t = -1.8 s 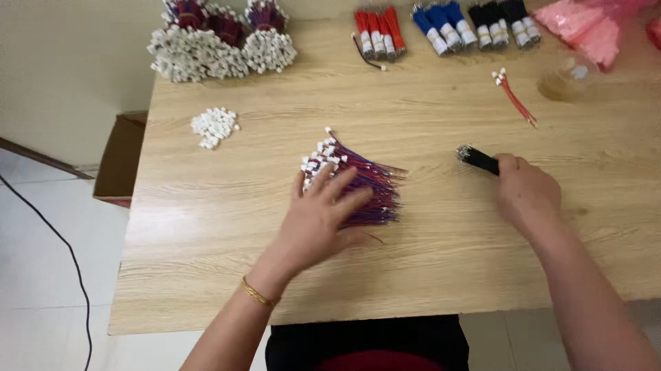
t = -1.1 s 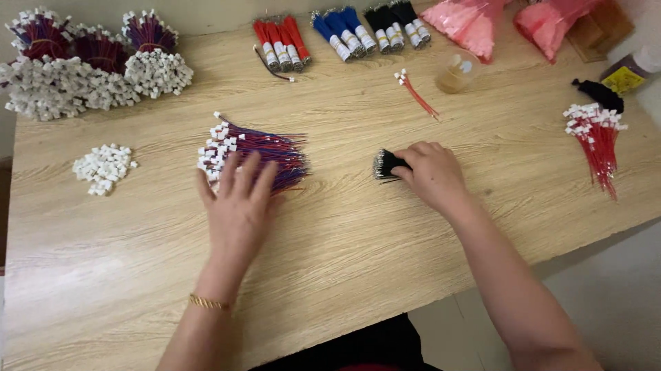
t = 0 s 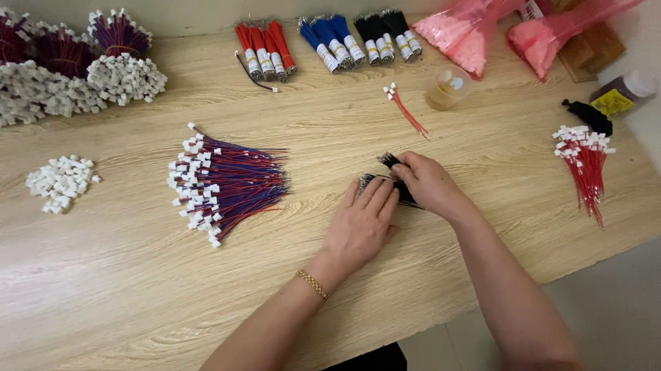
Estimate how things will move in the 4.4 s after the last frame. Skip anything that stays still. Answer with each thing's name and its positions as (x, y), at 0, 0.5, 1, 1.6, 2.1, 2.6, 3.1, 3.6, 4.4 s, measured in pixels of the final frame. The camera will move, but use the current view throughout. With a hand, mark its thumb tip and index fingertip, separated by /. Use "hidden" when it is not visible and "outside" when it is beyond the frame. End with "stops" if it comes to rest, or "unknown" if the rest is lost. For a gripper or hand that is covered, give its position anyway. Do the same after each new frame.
handful of black wires: (403, 172) (397, 171) (422, 151) (458, 173) (389, 231) (315, 292) (297, 272) (278, 283) (270, 294)
left hand: (395, 231)/(398, 192) (384, 201)/(395, 178) (381, 205)/(387, 182) (383, 207)/(391, 179) (352, 278)/(357, 255) (197, 252)/(189, 242) (202, 236)/(193, 230) (226, 296)/(224, 280) (231, 290)/(234, 277)
right hand: (395, 168)/(393, 167) (389, 170)/(386, 160) (414, 147)/(408, 146) (447, 150)/(452, 155) (328, 282)/(317, 272) (293, 286)/(298, 291) (275, 264)/(280, 281) (252, 286)/(258, 296) (247, 300)/(253, 289)

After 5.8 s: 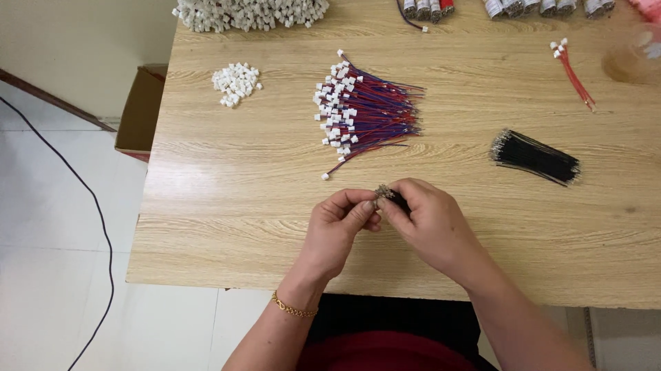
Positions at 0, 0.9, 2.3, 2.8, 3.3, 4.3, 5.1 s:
handful of black wires: (399, 202) (410, 184) (408, 195) (402, 193) (402, 194) (417, 169) (402, 190)
red and blue lead with white connector: (362, 150) (362, 152) (384, 194) (382, 199) (383, 200) (380, 209) (380, 209)
red and blue lead with white connector: hidden hidden (374, 149) (374, 149) (374, 149) (373, 148) (380, 189)
left hand: (371, 203)/(375, 197) (325, 178)/(322, 172) (362, 191)/(365, 186) (361, 194)/(364, 184) (362, 194)/(367, 186) (345, 165)/(333, 156) (364, 189)/(368, 182)
right hand: (383, 204)/(384, 197) (392, 181)/(396, 191) (385, 194)/(389, 189) (385, 197)/(390, 192) (386, 198)/(390, 189) (409, 164)/(403, 173) (381, 194)/(384, 191)

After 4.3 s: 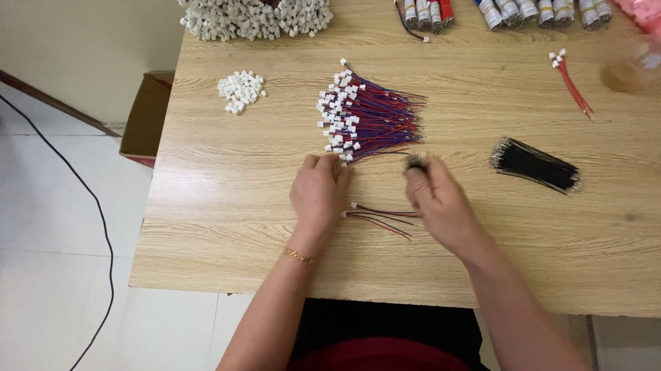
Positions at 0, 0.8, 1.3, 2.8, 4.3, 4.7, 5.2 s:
handful of black wires: (419, 175) (405, 196) (403, 197) (390, 202) (384, 192) (384, 194) (388, 189)
red and blue lead with white connector: (376, 154) (384, 195) (382, 197) (379, 204) (373, 211) hidden hidden
red and blue lead with white connector: hidden hidden hidden hidden (329, 167) (363, 195) (368, 196)
left hand: (348, 171)/(337, 161) (368, 195)/(372, 187) (358, 191)/(367, 189) (368, 194)/(373, 197) (312, 167)/(314, 160) (353, 195)/(354, 188) (352, 192)/(355, 191)
right hand: (412, 170)/(406, 179) (384, 200)/(387, 197) (383, 197)/(385, 191) (379, 204)/(380, 197) (368, 196)/(372, 187) (371, 198)/(366, 195) (368, 194)/(369, 187)

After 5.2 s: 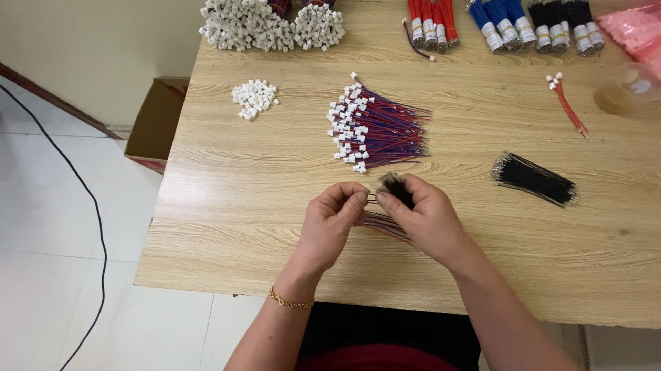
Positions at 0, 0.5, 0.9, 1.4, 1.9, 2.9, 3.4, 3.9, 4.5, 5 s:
handful of black wires: (400, 193) (402, 194) (398, 197) (400, 196) (400, 199) (420, 179) (420, 179) (410, 189) stops
red and blue lead with white connector: hidden hidden hidden hidden hidden hidden (391, 162) (407, 181) (403, 181) (390, 191)
left hand: (364, 195)/(367, 194) (360, 193)/(366, 189) (358, 194)/(366, 191) (361, 195)/(369, 192) (368, 196)/(374, 193) (370, 158)/(368, 151) (367, 157)/(366, 152) (384, 187)/(383, 181) (379, 187)/(383, 185) (369, 190)/(374, 181)
right hand: (381, 197)/(381, 190) (383, 195)/(389, 192) (380, 199)/(385, 200) (385, 197)/(392, 197) (381, 200)/(387, 198) (405, 175)/(407, 187) (405, 178)/(409, 193) (393, 190)/(393, 188) (394, 193)/(397, 191) (392, 188)/(397, 185)

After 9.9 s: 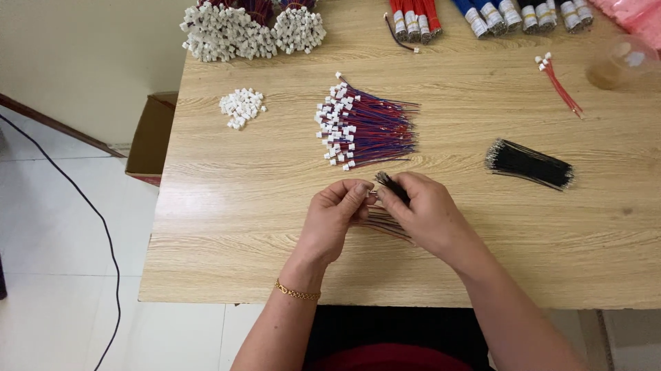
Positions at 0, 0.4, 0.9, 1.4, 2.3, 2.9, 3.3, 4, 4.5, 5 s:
handful of black wires: (396, 191) (396, 187) (387, 184) (384, 169) (440, 141) (421, 142) (421, 139) (405, 154) (405, 159) (400, 161)
red and blue lead with white connector: hidden hidden hidden hidden hidden hidden (370, 123) (381, 164) (378, 169) (378, 168)
left hand: (363, 185)/(369, 187) (364, 181)/(370, 183) (356, 183)/(363, 185) (353, 172)/(360, 174) (353, 139)/(348, 131) (355, 139)/(352, 133) (355, 123)/(358, 116) (366, 164)/(371, 162) (357, 162)/(366, 160) (357, 160)/(368, 162)
right hand: (382, 192)/(386, 189) (380, 193)/(388, 193) (369, 188)/(377, 192) (368, 171)/(371, 174) (432, 125)/(425, 138) (400, 147)/(403, 143) (398, 144)/(402, 140) (384, 158)/(383, 163) (381, 167)/(385, 162) (382, 164)/(388, 163)

